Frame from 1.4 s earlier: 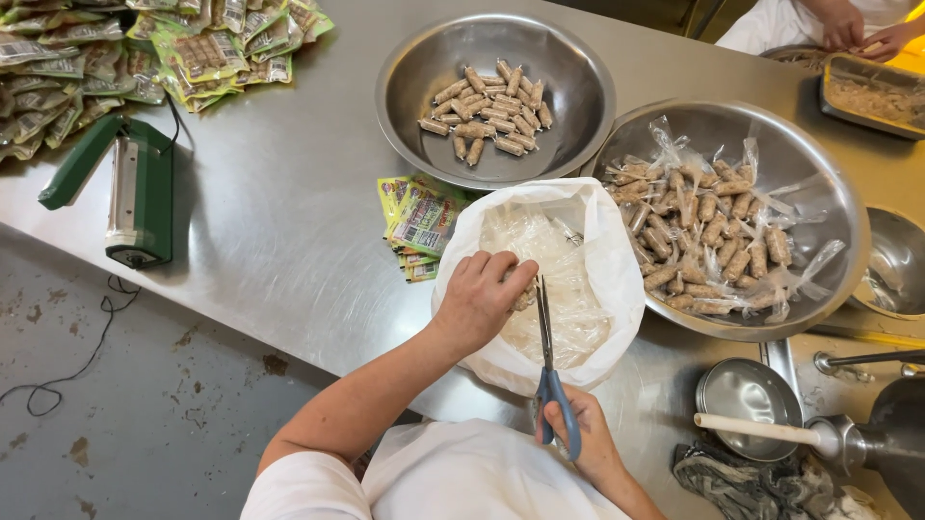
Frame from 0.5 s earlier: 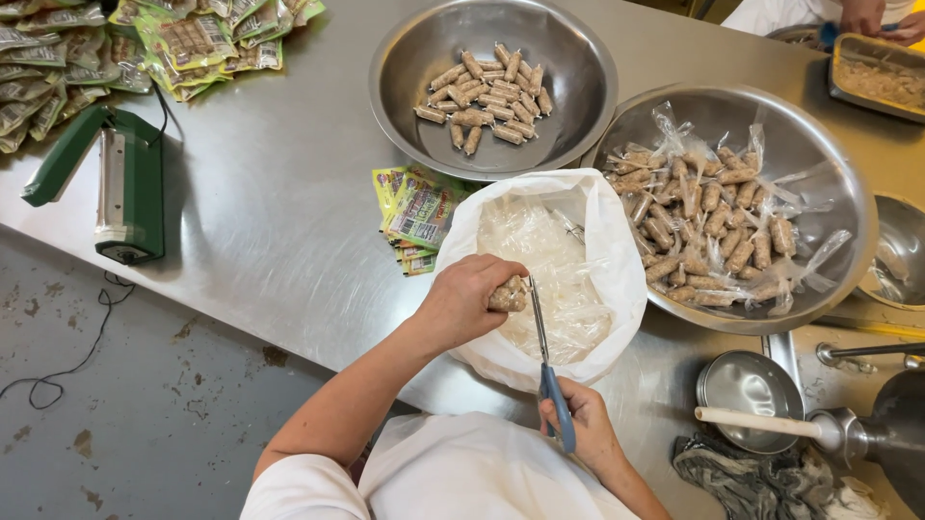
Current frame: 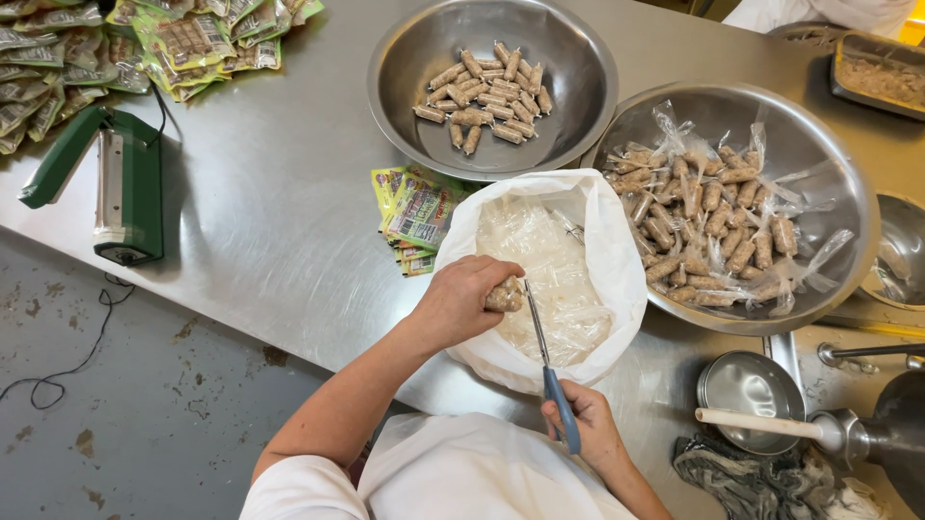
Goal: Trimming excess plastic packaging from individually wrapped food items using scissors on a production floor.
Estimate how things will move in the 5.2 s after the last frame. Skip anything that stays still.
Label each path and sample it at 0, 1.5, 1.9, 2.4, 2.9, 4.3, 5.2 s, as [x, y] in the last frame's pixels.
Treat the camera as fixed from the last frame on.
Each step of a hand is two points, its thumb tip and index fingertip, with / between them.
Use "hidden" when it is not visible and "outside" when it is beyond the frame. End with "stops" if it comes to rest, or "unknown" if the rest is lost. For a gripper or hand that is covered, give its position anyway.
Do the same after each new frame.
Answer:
blue-handled scissors: [548, 371] [674, 419] [683, 420] [670, 415] [665, 408] [520, 362] [526, 356]
bunch of wrapped sausage-shaped snacks: hidden hidden [765, 172] hidden hidden [475, 254] [478, 256]
left hand: [496, 305]/[520, 274] [713, 230]/[714, 230] [757, 194]/[778, 180] [664, 218]/[691, 211] [678, 231]/[687, 219] [469, 238]/[474, 220] [462, 240]/[477, 231]
right hand: [543, 401]/[551, 418] [667, 446]/[650, 439] [673, 436]/[652, 441] [658, 434]/[642, 436] [655, 427]/[639, 435] [517, 392]/[521, 413] [523, 389]/[516, 406]

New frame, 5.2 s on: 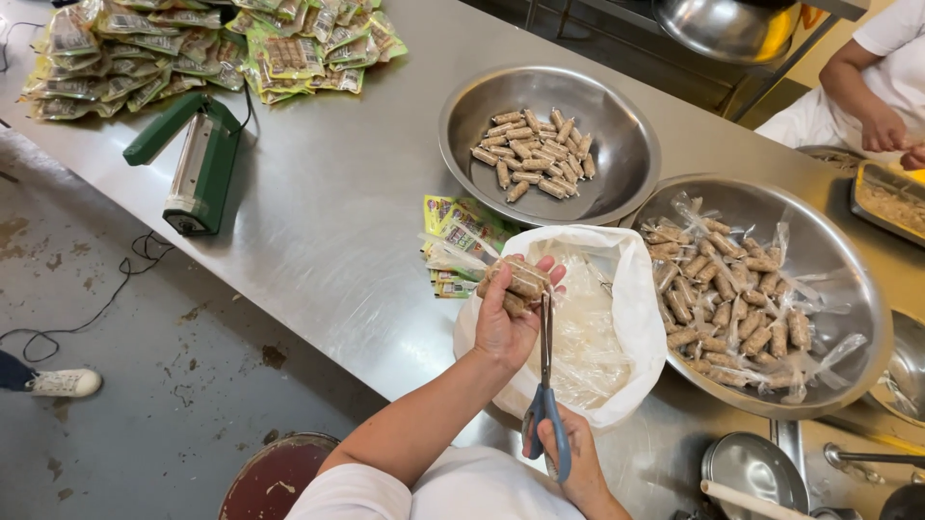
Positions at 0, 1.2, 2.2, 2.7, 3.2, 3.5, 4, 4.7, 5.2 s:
blue-handled scissors: [546, 387] [543, 394] [551, 382] [553, 381] [573, 395] [563, 395] [570, 392] stops
bunch of wrapped sausage-shaped snacks: [517, 285] [514, 293] [519, 306] [515, 309] [520, 294] [522, 304] [542, 331] stops
left hand: [507, 267]/[519, 263] [515, 275]/[520, 269] [508, 283]/[521, 284] [508, 287]/[519, 288] [542, 318]/[536, 287] [537, 328]/[532, 291] [551, 356]/[549, 326] [546, 344]/[539, 319] [543, 345]/[541, 318]
right hand: [541, 417]/[528, 436] [533, 418]/[538, 444] [530, 408]/[560, 429] [544, 402]/[543, 436] [567, 434]/[572, 432] [550, 437]/[595, 438] [555, 428]/[586, 441] [556, 435]/[574, 447] [565, 430]/[572, 448]

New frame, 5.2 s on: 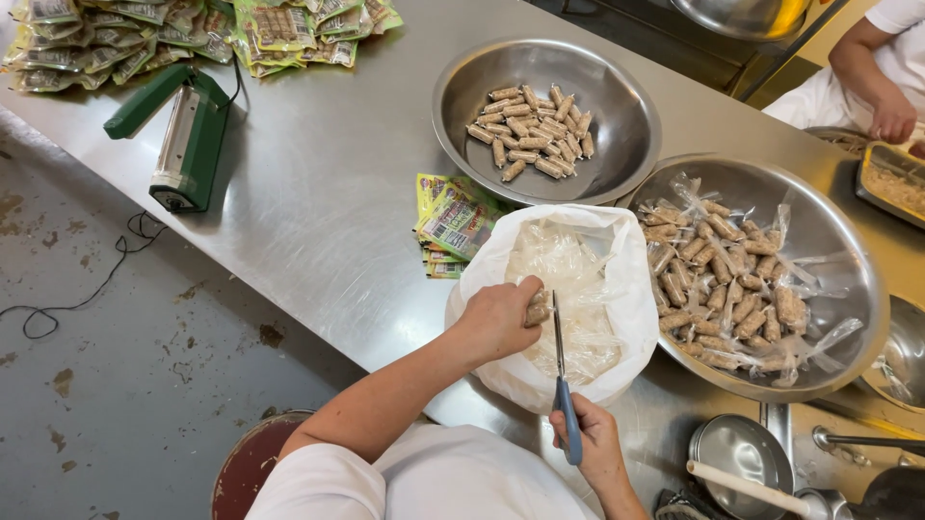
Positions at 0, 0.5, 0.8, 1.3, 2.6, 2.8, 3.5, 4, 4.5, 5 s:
blue-handled scissors: [561, 380] [568, 382] [566, 384] [566, 384] [556, 392] [555, 384] [579, 426] [596, 455] [663, 482] [706, 506]
bunch of wrapped sausage-shaped snacks: [536, 308] [536, 317] [536, 318] [537, 320] [529, 298] [530, 305] [541, 145] hidden hidden hidden
left hand: [533, 328]/[532, 301] [527, 331]/[543, 307] [526, 333]/[546, 305] [526, 333]/[554, 302] [528, 321]/[548, 293] [528, 333]/[550, 306] [549, 187]/[541, 132] [540, 332]/[544, 329] [536, 263]/[558, 276] [692, 273]/[703, 272]

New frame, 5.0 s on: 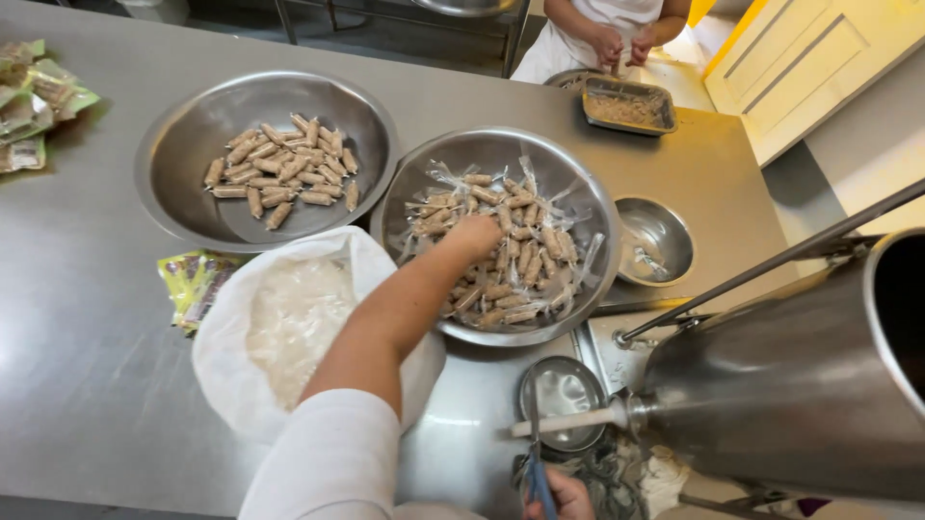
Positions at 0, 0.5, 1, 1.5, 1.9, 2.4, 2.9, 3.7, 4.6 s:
blue-handled scissors: [536, 459] [570, 445] [559, 448] [558, 439] [543, 441] [565, 448] [578, 445] [398, 417] [345, 432]
bunch of wrapped sausage-shaped snacks: hidden hidden [544, 222] [507, 216] [512, 223] [520, 233] [532, 229] [317, 318] [280, 332]
left hand: [478, 244]/[488, 238] [530, 237]/[527, 228] [542, 237]/[550, 218] [520, 207]/[527, 207] [506, 286]/[508, 283] [527, 244]/[522, 243] [546, 249]/[550, 244] [292, 294]/[302, 291] [278, 311]/[273, 313]
right hand: [528, 495]/[528, 501] [568, 464]/[565, 477] [553, 469]/[546, 478] [552, 471]/[546, 474] [539, 471]/[533, 477] [558, 467]/[550, 486] [572, 475]/[561, 489] [385, 465]/[429, 454] [342, 463]/[355, 492]

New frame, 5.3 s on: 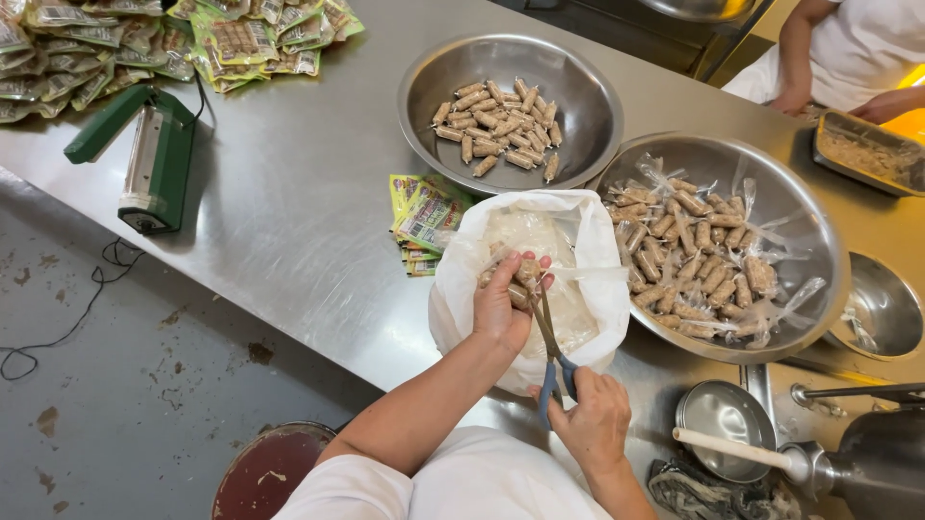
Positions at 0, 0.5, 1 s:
right hand: [531, 388]/[578, 393] [526, 387]/[574, 388] [531, 387]/[545, 402]

